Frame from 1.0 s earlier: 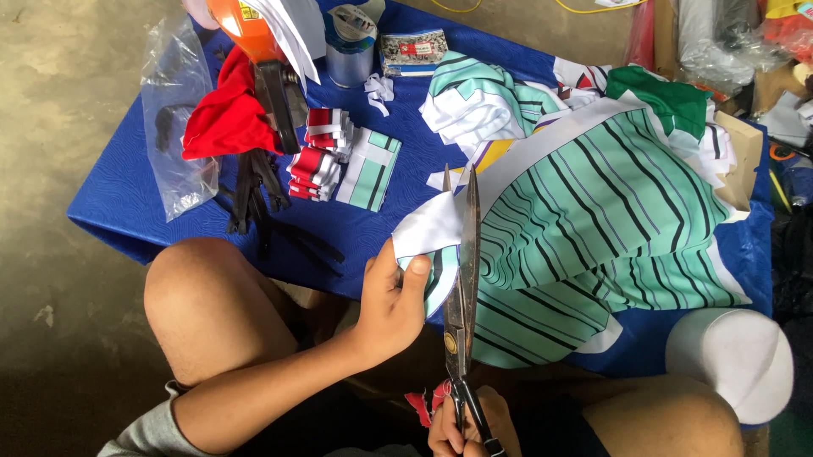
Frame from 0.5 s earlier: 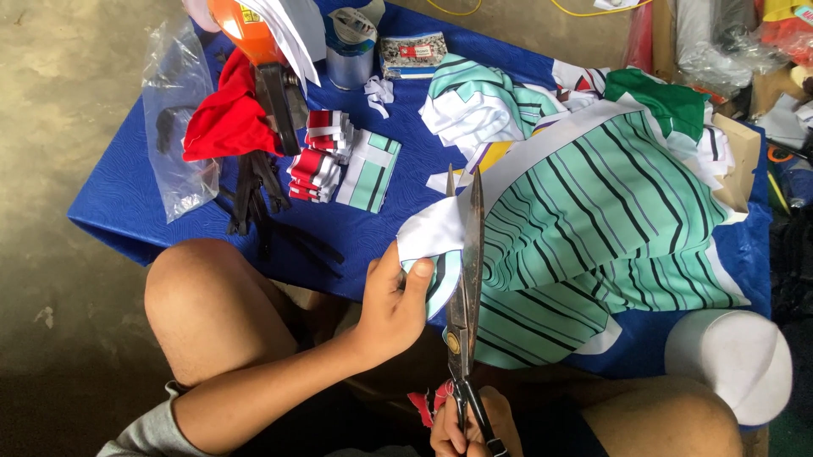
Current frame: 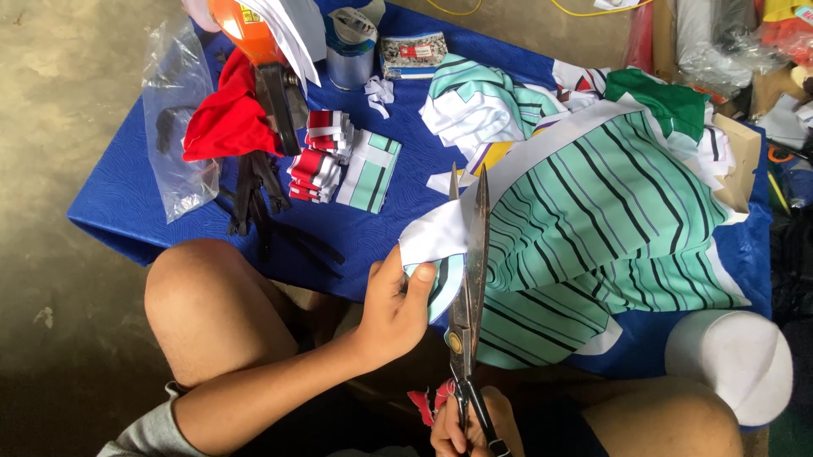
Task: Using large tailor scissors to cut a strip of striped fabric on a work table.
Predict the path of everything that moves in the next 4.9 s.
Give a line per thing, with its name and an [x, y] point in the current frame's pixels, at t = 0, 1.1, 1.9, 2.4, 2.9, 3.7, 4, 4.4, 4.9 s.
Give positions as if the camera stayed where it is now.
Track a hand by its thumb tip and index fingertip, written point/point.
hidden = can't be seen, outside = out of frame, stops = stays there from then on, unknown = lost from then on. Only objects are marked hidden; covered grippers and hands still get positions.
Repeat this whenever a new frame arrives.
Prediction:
large tailor scissors: [462, 333] [471, 331] [476, 331] [478, 328] [480, 327] [480, 319] [482, 317] [482, 313] [479, 300]
mint striped fabric strip with white end: [441, 264] [450, 270] [454, 276] [456, 279] [459, 282] [461, 284] [462, 285] [463, 284] [458, 277]
left hand: [427, 267]/[443, 247] [436, 272]/[450, 263] [440, 278]/[448, 281] [443, 281]/[453, 280] [444, 285]/[454, 284] [445, 288]/[455, 287] [446, 289]/[452, 292] [448, 290]/[453, 295] [446, 277]/[453, 283]
right hand: [478, 439]/[463, 450] [480, 410]/[467, 444] [490, 431]/[470, 440] [494, 451]/[468, 439] [493, 431]/[473, 440] [491, 440]/[466, 433] [494, 428]/[470, 432] [500, 439]/[471, 428] [499, 417]/[467, 408]

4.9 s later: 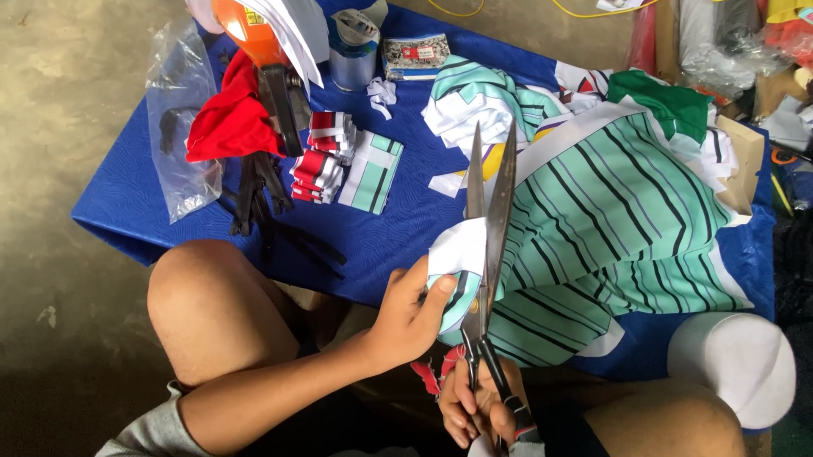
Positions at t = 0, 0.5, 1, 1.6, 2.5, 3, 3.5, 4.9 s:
large tailor scissors: [481, 301] [487, 279] [565, 203] [562, 214] [574, 220] stops
mint striped fabric strip with white end: [461, 278] [448, 267] [427, 246] [439, 256] [494, 276] [497, 272] [499, 272] [463, 290]
left hand: [449, 278]/[456, 284] [441, 246]/[453, 253] [426, 218]/[438, 197] [434, 239]/[450, 207] [478, 295]/[477, 298] [474, 295]/[473, 294] [470, 298]/[472, 296] [475, 280]/[471, 265]
right hand: [502, 417]/[470, 408] [514, 399]/[475, 388] [546, 251]/[558, 263] [536, 245]/[537, 245] [559, 236]/[552, 232] [579, 233]/[566, 224] [583, 231]/[568, 219] [488, 274]/[492, 283]

